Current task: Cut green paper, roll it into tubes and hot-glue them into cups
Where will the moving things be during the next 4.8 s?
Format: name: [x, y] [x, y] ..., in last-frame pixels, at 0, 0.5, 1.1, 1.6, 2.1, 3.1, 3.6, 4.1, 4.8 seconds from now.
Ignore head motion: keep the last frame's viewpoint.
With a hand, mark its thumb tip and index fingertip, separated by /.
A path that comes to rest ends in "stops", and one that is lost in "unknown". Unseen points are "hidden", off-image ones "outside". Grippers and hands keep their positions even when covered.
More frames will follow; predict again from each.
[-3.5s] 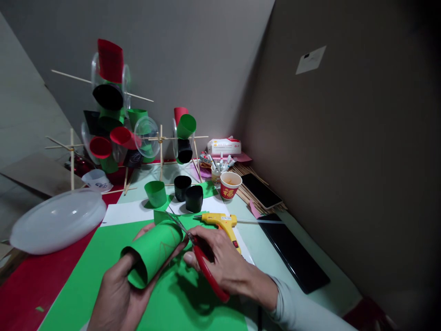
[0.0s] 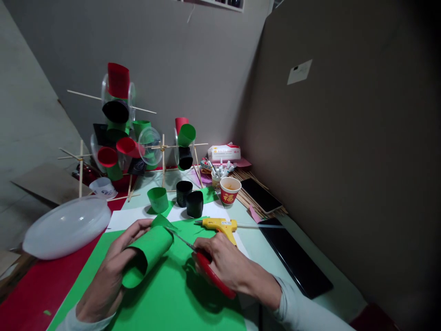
green paper tube: [147, 254] [148, 253] [143, 255] [141, 257] [144, 256] [120, 250] [152, 262] [152, 249] [144, 249]
red-handled scissors: [201, 257] [200, 257] [200, 254] [199, 254] [201, 252] [214, 243] [210, 243] [202, 242] [199, 237]
left hand: [155, 241]/[158, 221] [153, 243]/[157, 221] [146, 241]/[147, 220] [148, 236]/[150, 220] [149, 251]/[156, 224] [118, 230]/[137, 220] [145, 263]/[164, 229] [150, 245]/[162, 229] [163, 236]/[166, 238]
right hand: [196, 263]/[207, 265] [187, 262]/[202, 261] [180, 268]/[201, 264] [180, 267]/[197, 266] [181, 262]/[203, 254] [188, 258]/[208, 254] [186, 253]/[205, 252] [197, 245]/[199, 236] [204, 240]/[196, 225]

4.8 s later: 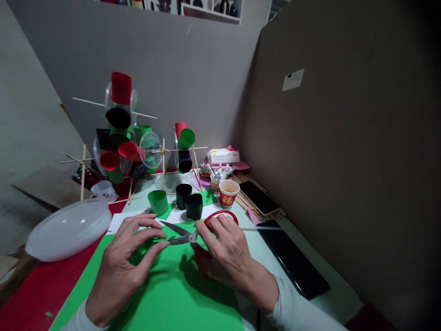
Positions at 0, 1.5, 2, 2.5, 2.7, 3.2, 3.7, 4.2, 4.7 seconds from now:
green paper tube: [143, 250] [143, 250] [143, 250] [143, 250] [143, 250] [169, 249] [177, 253] hidden hidden
red-handled scissors: [198, 238] [204, 232] [198, 238] [199, 238] [201, 237] [208, 237] [218, 235] [217, 239] [203, 258]
right hand: [203, 242]/[195, 227] [205, 239]/[199, 224] [202, 246]/[194, 231] [203, 242]/[196, 232] [200, 239]/[197, 232] [189, 240]/[193, 226] [196, 239]/[203, 219] [193, 243]/[201, 226] [184, 275]/[189, 249]

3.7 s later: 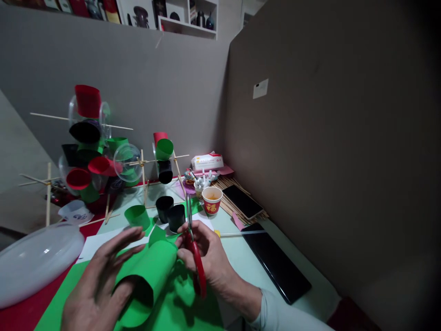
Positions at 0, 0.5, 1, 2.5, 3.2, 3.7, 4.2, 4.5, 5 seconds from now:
green paper tube: [147, 279] hidden hidden [119, 296] [105, 300] [106, 304] [106, 307] [104, 310] [94, 315]
red-handled scissors: [195, 250] [193, 255] [180, 277] [181, 278] [180, 281] stops
right hand: [169, 259]/[180, 235] [165, 265]/[177, 242] [158, 302]/[165, 269] [165, 280]/[172, 279] [173, 283]/[174, 287] [175, 284]/[177, 290] [179, 285]/[180, 289] [172, 290]/[178, 291] [156, 310]/[183, 290]

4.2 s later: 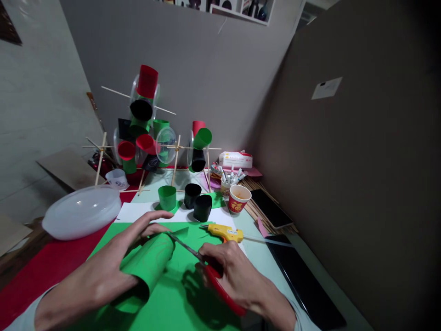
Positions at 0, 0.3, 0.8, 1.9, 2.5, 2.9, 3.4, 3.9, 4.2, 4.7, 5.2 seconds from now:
green paper tube: [147, 268] [146, 269] [141, 271] [143, 272] [148, 247] [148, 250] [133, 232] [140, 230] [145, 239] [153, 251] [149, 242]
red-handled scissors: [208, 269] [208, 270] [209, 269] [212, 273] [213, 261] [214, 262] [221, 255] [221, 256] [211, 269] stops
left hand: [148, 272]/[169, 216] [154, 270]/[170, 217] [158, 261]/[172, 216] [136, 286]/[169, 216] [144, 237]/[163, 199] [144, 241]/[158, 201] [126, 212]/[148, 201] [138, 222]/[146, 196] [145, 223]/[147, 198] [150, 237]/[153, 204] [146, 231]/[150, 202]
right hand: [205, 270]/[207, 274] [198, 273]/[204, 275] [186, 286]/[209, 276] [200, 277]/[214, 282] [188, 270]/[213, 268] [189, 275]/[211, 266] [201, 263]/[215, 268] [196, 267]/[206, 259] [183, 291]/[205, 272] [183, 280]/[204, 267] [182, 278]/[205, 267]

